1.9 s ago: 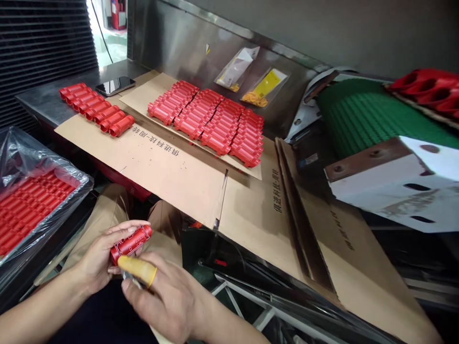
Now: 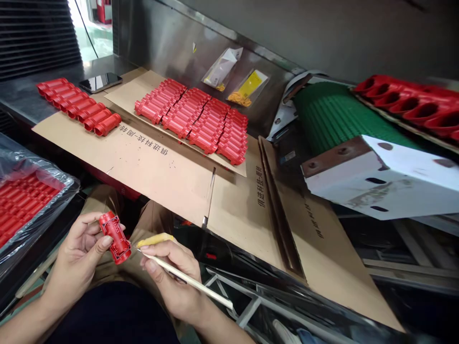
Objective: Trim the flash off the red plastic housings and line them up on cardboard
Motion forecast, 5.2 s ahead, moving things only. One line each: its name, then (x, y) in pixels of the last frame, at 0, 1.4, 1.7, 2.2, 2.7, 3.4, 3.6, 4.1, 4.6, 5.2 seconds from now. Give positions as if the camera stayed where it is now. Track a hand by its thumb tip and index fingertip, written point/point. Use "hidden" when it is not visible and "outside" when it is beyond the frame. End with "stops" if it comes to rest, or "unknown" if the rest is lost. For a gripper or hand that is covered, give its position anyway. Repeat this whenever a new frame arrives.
red plastic housing: (115, 237) (112, 237) (114, 236) (122, 247) (121, 247) (122, 247) (122, 247) (120, 252) (109, 242) (109, 246)
cream-handled trimming knife: (185, 277) (182, 293) (177, 304) (164, 299) (163, 303) (165, 304) (166, 304) (208, 269) (183, 291) (177, 305)
left hand: (112, 233)/(106, 217) (107, 231)/(102, 215) (111, 224)/(111, 214) (120, 245)/(116, 240) (120, 249)/(115, 242) (121, 248)/(116, 241) (123, 248)/(117, 241) (120, 237)/(123, 223) (122, 248)/(117, 232) (123, 247)/(116, 236)
right hand: (146, 261)/(141, 253) (145, 275)/(137, 265) (138, 279)/(130, 269) (138, 264)/(129, 251) (137, 267)/(128, 255) (140, 267)/(133, 256) (141, 268)/(134, 256) (168, 246)/(161, 242) (144, 257)/(140, 251) (145, 267)/(137, 258)

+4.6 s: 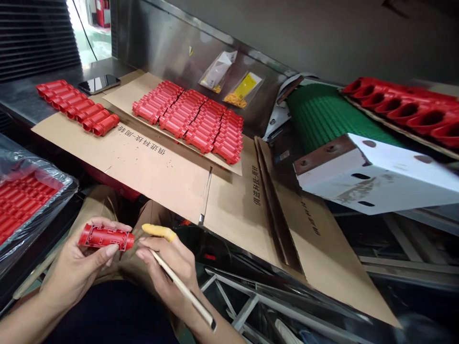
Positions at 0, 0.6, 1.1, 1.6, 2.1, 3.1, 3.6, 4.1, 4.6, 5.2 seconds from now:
red plastic housing: (107, 238) (107, 242) (115, 234) (108, 239) (110, 238) (120, 242) (123, 246) (116, 125) (115, 127) (115, 130)
red plastic housing: (145, 114) (145, 114) (145, 114) (145, 114) (145, 114) (145, 114) (145, 114) (145, 114) (148, 113) (135, 245)
cream-handled trimming knife: (179, 285) (172, 297) (183, 327) (167, 302) (167, 302) (179, 323) (188, 278) (183, 258) (200, 263) (193, 255)
left hand: (120, 244)/(115, 229) (121, 243)/(114, 233) (120, 233)/(115, 223) (120, 244)/(101, 225) (118, 243)/(105, 221) (118, 237)/(123, 219) (118, 231)/(118, 216) (131, 127)/(123, 122) (146, 109)/(147, 116) (132, 254)/(139, 232)
right hand: (141, 253)/(137, 247) (142, 262)/(134, 252) (137, 314)/(128, 314) (142, 262)/(135, 250) (153, 255)/(143, 245) (134, 291)/(126, 284) (158, 247)/(153, 237) (171, 249)/(164, 242) (166, 245)/(160, 243) (156, 242)/(156, 250)

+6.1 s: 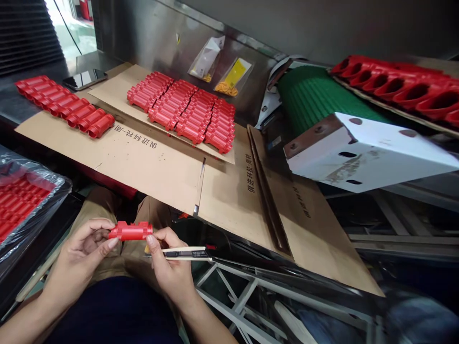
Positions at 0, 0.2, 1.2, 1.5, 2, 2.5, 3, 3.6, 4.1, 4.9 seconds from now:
red plastic housing: (131, 231) (121, 236) (117, 235) (115, 234) (117, 244) (119, 245) (117, 244) (119, 245) (115, 231) (111, 235)
cream-handled trimming knife: (179, 252) (169, 297) (170, 295) (173, 295) (167, 300) (165, 302) (170, 303) (168, 302) (178, 293) (169, 292)
left hand: (119, 235)/(113, 226) (122, 232)/(117, 215) (115, 225)/(118, 214) (116, 225)/(117, 213) (122, 226)/(132, 222) (123, 228)/(133, 224) (123, 227)/(132, 223) (124, 228)/(133, 224) (112, 224)/(109, 216) (112, 236)/(98, 227)
right hand: (148, 237)/(149, 251) (136, 250)/(132, 254) (133, 271)/(125, 264) (134, 273)/(127, 264) (126, 285)/(117, 273) (122, 289)/(112, 274) (124, 282)/(113, 265) (125, 281)/(117, 278) (139, 273)/(130, 271) (142, 261)/(135, 252)

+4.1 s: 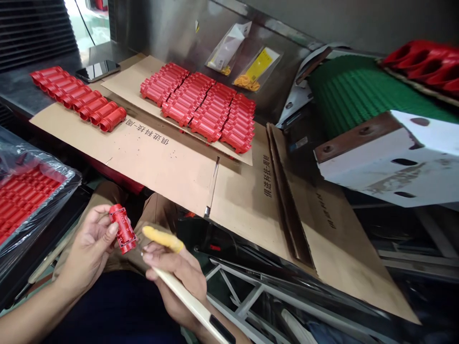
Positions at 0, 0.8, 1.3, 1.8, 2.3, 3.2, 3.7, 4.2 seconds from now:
red plastic housing: (123, 228) (119, 232) (119, 232) (124, 235) (129, 239) (129, 242) (131, 241) (133, 245)
cream-handled trimming knife: (188, 300) (178, 298) (187, 295) (188, 267) (189, 281) (185, 289) (199, 284) (185, 291)
left hand: (120, 221)/(117, 212) (120, 233)/(107, 223) (120, 232)/(105, 221) (125, 234)/(115, 218) (127, 237)/(120, 229) (125, 238)/(122, 224) (125, 230)/(132, 210) (130, 234)/(139, 213)
right hand: (147, 274)/(138, 271) (150, 262)/(143, 252) (150, 262)/(146, 253) (152, 252)/(150, 246) (153, 258)/(148, 249) (150, 260)/(144, 247) (164, 246)/(160, 240) (155, 247)/(141, 231)

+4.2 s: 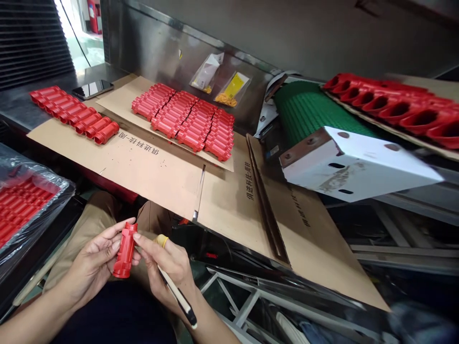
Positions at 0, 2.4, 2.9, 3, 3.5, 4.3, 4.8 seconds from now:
red plastic housing: (125, 250) hidden (109, 132) stops
red plastic housing: (143, 109) (131, 124) (140, 239) (139, 240) (143, 243) (143, 243) (137, 245)
cream-handled trimming knife: (174, 290) hidden (193, 261) (192, 265) (192, 261) (189, 262) (180, 270)
left hand: (123, 239)/(132, 220) (138, 137)/(136, 138) (131, 239)/(133, 229) (132, 238)/(128, 231) (125, 225)/(125, 242) (131, 248)/(128, 235) (123, 228)/(122, 242)

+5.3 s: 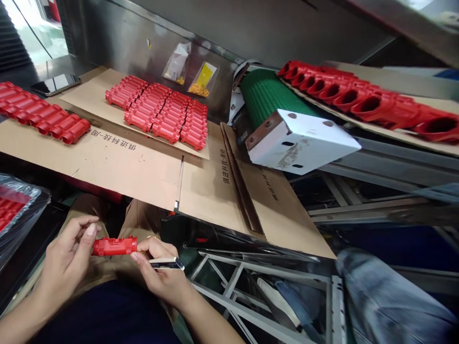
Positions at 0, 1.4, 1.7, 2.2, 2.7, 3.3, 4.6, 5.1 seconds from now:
red plastic housing: (115, 247) (106, 235) (107, 237) (107, 238) (109, 239) (110, 242) (112, 254) (101, 240)
cream-handled trimming knife: (164, 263) (160, 293) (158, 290) (162, 288) (153, 304) (155, 287) (187, 248) (168, 280)
left hand: (104, 228)/(105, 222) (105, 223)/(106, 213) (105, 225)/(107, 216) (107, 226)/(109, 217) (109, 226)/(110, 218) (116, 244)/(108, 241) (111, 238)/(116, 223) (112, 240)/(108, 231)
right hand: (133, 253)/(134, 260) (124, 277)/(117, 261) (123, 273)/(113, 262) (125, 274)/(116, 264) (125, 270)/(115, 263) (125, 257)/(118, 246) (148, 235)/(143, 233) (137, 254)/(129, 242)

